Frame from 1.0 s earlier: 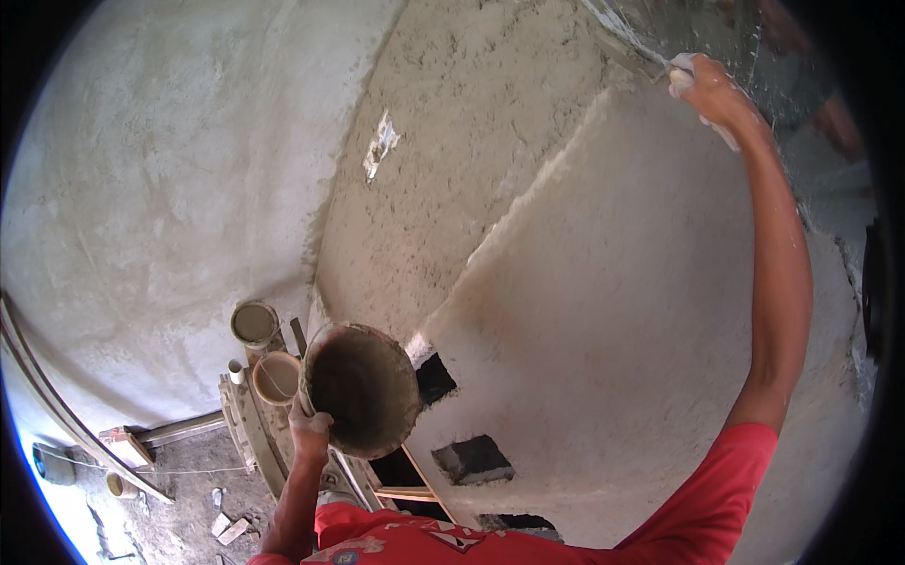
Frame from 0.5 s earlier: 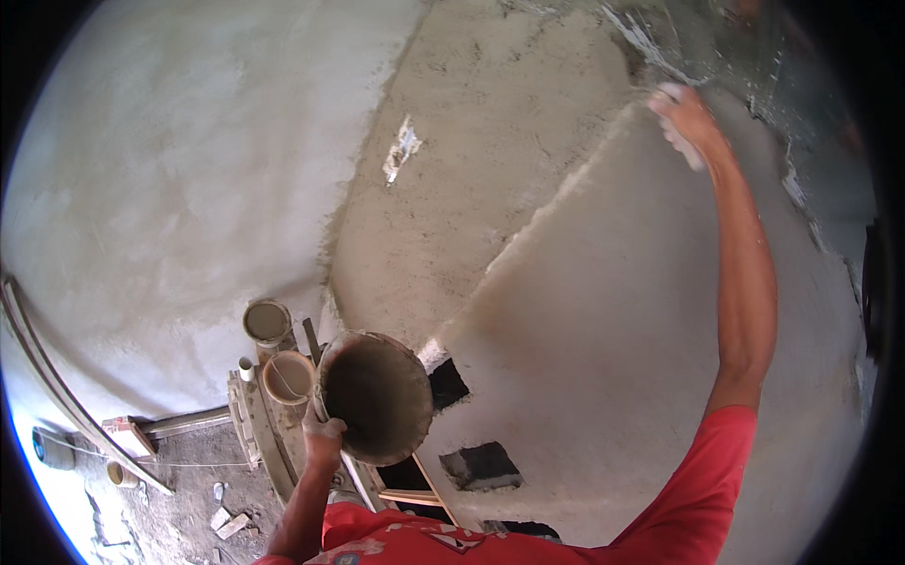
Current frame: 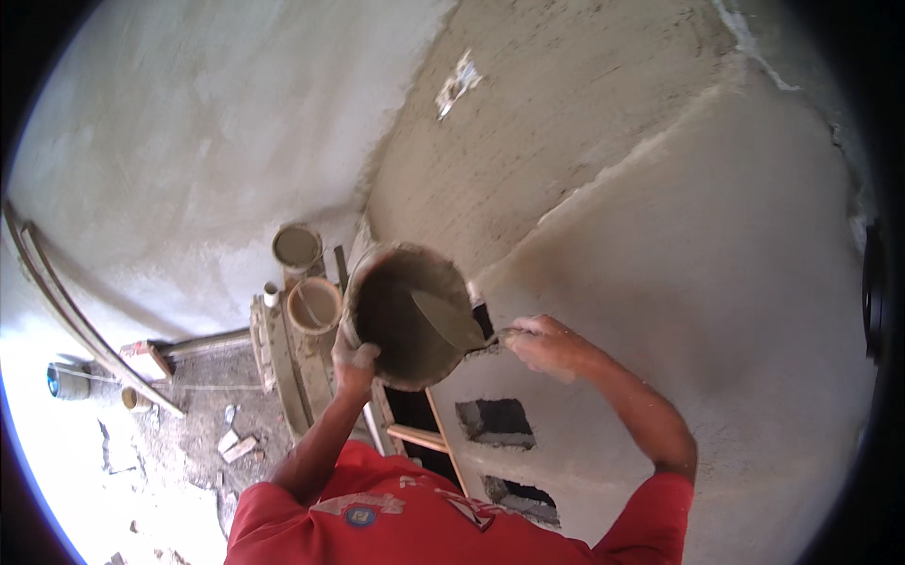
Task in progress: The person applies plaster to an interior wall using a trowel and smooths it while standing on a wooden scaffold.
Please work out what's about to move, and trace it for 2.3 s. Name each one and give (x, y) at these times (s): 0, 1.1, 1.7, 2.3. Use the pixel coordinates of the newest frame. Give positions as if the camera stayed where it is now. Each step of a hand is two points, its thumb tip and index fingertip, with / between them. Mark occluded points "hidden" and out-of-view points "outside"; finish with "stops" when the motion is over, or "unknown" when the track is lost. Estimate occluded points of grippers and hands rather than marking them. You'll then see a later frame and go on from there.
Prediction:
plaster-coated mortar bucket: (407, 315) (424, 265) (448, 288) (439, 287)
pointed metal trowel: (458, 326) (455, 264) (460, 288) (457, 295)
left hand: (373, 348)/(365, 314) (372, 282)/(377, 249) (403, 299)/(406, 269) (394, 302)/(395, 265)
right hand: (516, 347)/(512, 326) (487, 299)/(469, 279) (473, 328)/(466, 313) (486, 334)/(483, 322)

